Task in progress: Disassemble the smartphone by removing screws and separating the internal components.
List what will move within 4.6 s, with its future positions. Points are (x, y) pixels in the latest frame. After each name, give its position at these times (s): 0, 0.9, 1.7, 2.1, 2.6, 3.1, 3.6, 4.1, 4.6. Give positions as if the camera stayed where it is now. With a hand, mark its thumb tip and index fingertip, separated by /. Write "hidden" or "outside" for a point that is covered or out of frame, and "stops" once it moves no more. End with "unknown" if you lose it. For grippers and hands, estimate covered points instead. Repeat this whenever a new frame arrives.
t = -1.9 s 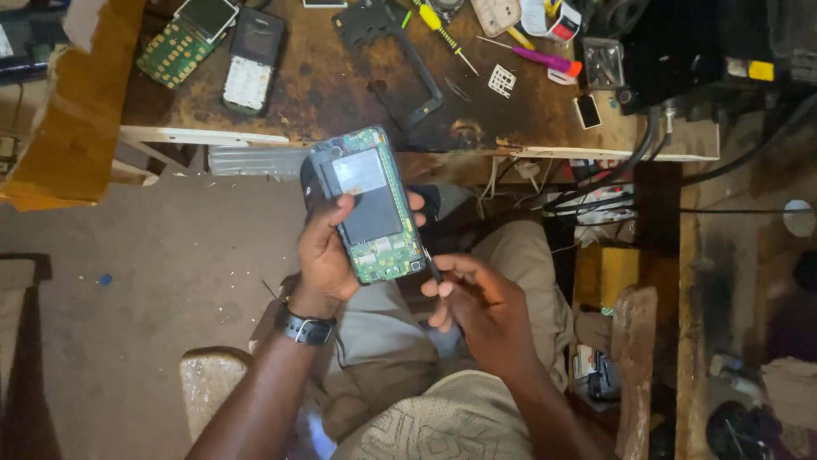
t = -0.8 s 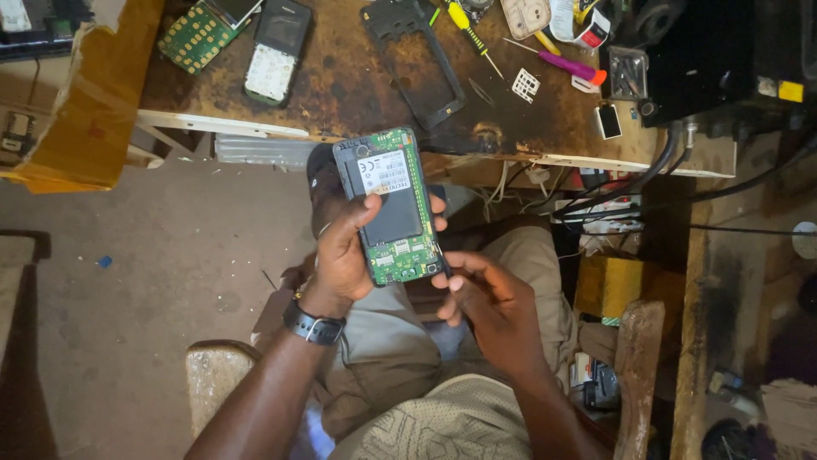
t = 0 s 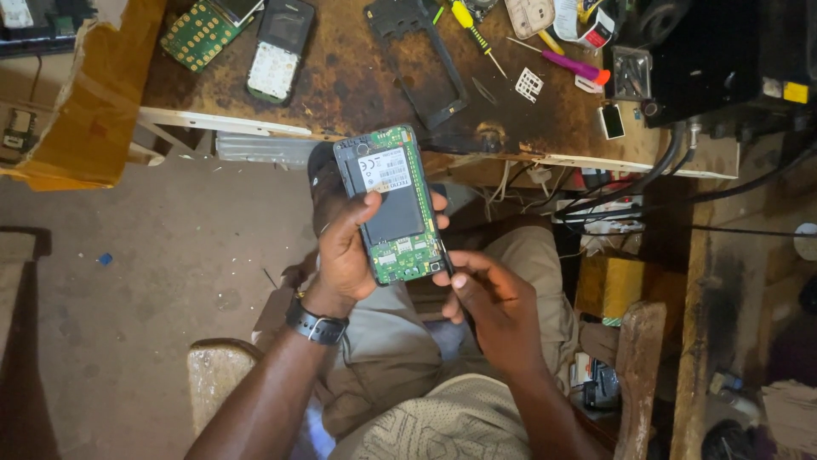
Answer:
right hand: (456, 279)/(449, 259) (455, 278)/(450, 260) (456, 282)/(454, 263) (454, 279)/(453, 264) (456, 280)/(454, 265) (461, 281)/(456, 262) (466, 281)/(455, 265) (466, 292)/(460, 276) (463, 290)/(460, 274)

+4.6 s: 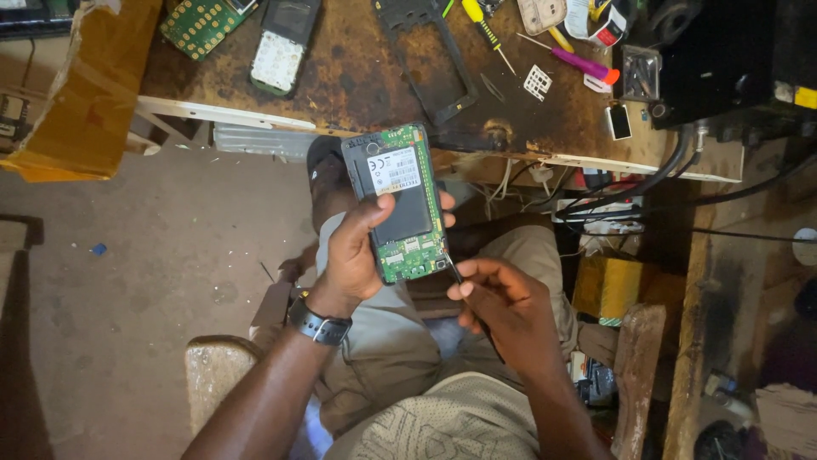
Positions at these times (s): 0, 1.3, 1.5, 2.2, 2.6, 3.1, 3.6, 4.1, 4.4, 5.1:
black tweezers: (466, 289) (465, 286) (465, 286) (467, 300) (465, 296) (467, 303) (471, 304) (466, 306) (463, 306) (469, 326)
left hand: (390, 202)/(429, 178) (407, 218)/(429, 175) (408, 219)/(432, 176) (385, 203)/(424, 174) (390, 207)/(423, 173) (381, 200)/(421, 172) (378, 197)/(425, 175) (380, 198)/(425, 175) (376, 196)/(423, 175) (322, 184)/(422, 170)
right hand: (468, 288)/(464, 271) (468, 285)/(464, 271) (469, 285)/(464, 270) (461, 284)/(460, 267) (459, 286)/(459, 269) (460, 285)/(459, 267) (466, 283)/(459, 268) (462, 289)/(458, 271) (458, 295)/(457, 277) (449, 299)/(440, 281)

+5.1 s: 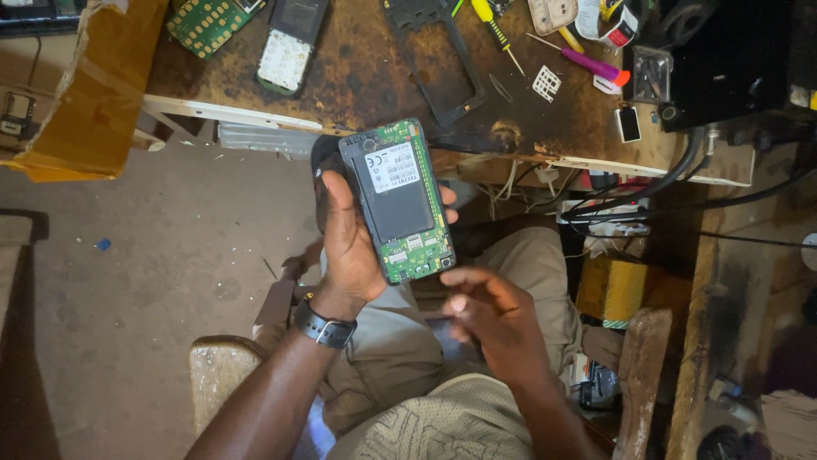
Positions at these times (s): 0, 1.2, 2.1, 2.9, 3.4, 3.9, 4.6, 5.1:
opened smartphone with exposed green circuit board: (397, 202) (489, 280) (409, 212) (408, 213) (407, 214) (411, 221) stops
black tweezers: (474, 328) (554, 293) hidden hidden hidden hidden hidden hidden
yellow and black screwdriver: (484, 10) (484, 10) (484, 10) (484, 10) (484, 10) (484, 10) (502, 33) (526, 45)
left hand: (328, 184)/(429, 170) (416, 222)/(484, 268) (361, 174)/(443, 183) (355, 178)/(440, 181) stops
right hand: (454, 301)/(445, 282) (553, 228)/(552, 221) (545, 62)/(556, 65) (546, 65)/(559, 60) (560, 66)/(566, 60) (521, 82)/(517, 69) (513, 86)/(506, 65) (540, 79)/(534, 67)

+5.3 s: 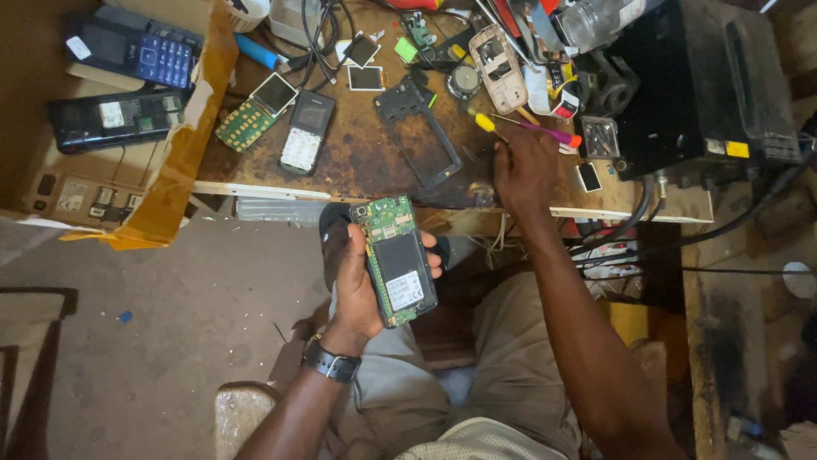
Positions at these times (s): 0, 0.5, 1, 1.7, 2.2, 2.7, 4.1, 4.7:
opened smartphone with exposed green circuit board: (394, 261) (395, 261) (400, 266) (403, 270) (402, 277) (402, 276) (419, 284) (416, 283)
yellow and black screwdriver: (485, 123) (503, 129) (523, 123) (532, 122) (544, 132) (537, 198) (506, 250) (499, 245)
left hand: (354, 231)/(419, 231) (350, 233)/(419, 231) (342, 234)/(430, 237) (340, 240)/(432, 230) (339, 238)/(432, 219) (340, 231)/(432, 221) (371, 239)/(441, 215) (374, 232)/(437, 219)
right hand: (498, 142)/(497, 131) (519, 142)/(516, 124) (520, 129)/(525, 113) (530, 132)/(534, 117) (536, 137)/(548, 120) (521, 194)/(528, 178) (484, 252)/(541, 238) (496, 228)/(524, 224)

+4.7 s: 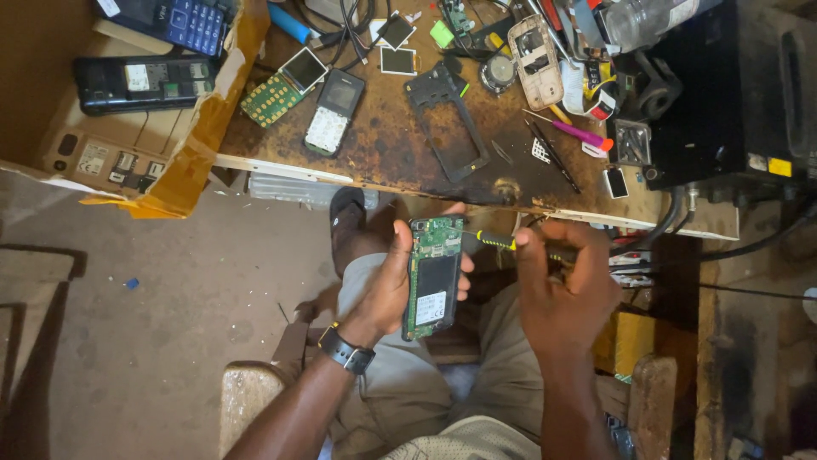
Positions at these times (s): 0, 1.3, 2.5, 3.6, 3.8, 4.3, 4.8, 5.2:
opened smartphone with exposed green circuit board: (434, 277) (432, 275) (433, 271) (429, 269) (429, 269) (427, 268) (427, 268) (397, 244)
yellow and black screwdriver: (526, 247) (517, 248) (519, 239) (514, 238) (516, 237) (516, 239) (517, 239) (504, 201)
left hand: (396, 222)/(460, 213) (398, 220)/(459, 210) (396, 217)/(457, 205) (390, 217)/(454, 202) (389, 217)/(454, 202) (384, 218)/(450, 200) (383, 218)/(448, 199) (340, 197)/(429, 185)
right hand: (526, 229)/(555, 227) (512, 239)/(528, 234) (511, 241)/(537, 229) (503, 240)/(525, 229) (506, 241)/(531, 227) (505, 246)/(532, 230) (504, 248)/(535, 233) (497, 211)/(520, 202)

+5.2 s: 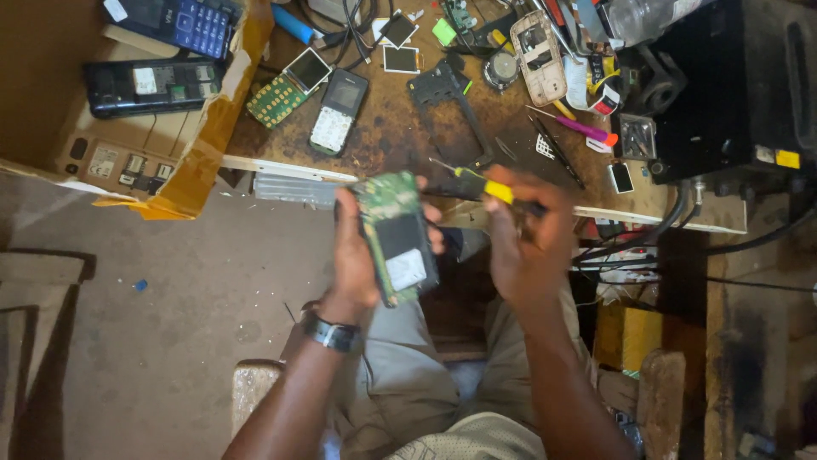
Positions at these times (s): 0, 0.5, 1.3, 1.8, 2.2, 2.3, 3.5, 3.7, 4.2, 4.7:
opened smartphone with exposed green circuit board: (396, 238) (375, 217) (397, 235) (439, 267) (423, 255) (421, 254) (409, 242) (408, 242) (406, 233) (429, 234)
yellow and black screwdriver: (499, 192) (428, 187) (538, 178) (524, 142) (523, 137) (522, 138) (521, 139) (522, 138) (522, 138) (553, 132)
left hand: (338, 192)/(426, 179) (312, 171)/(397, 154) (339, 185)/(421, 178) (394, 211)/(472, 214) (366, 206)/(458, 201) (366, 204)/(458, 200) (351, 202)/(435, 180) (352, 202)/(434, 180) (357, 204)/(420, 179) (390, 202)/(459, 201)
right hand: (493, 203)/(515, 193) (433, 204)/(430, 196) (535, 188)/(555, 188) (521, 149)/(533, 141) (527, 142)/(534, 141) (529, 141)/(536, 141) (536, 143)/(545, 156) (538, 140)/(544, 149) (523, 148)/(532, 140) (560, 143)/(570, 137)

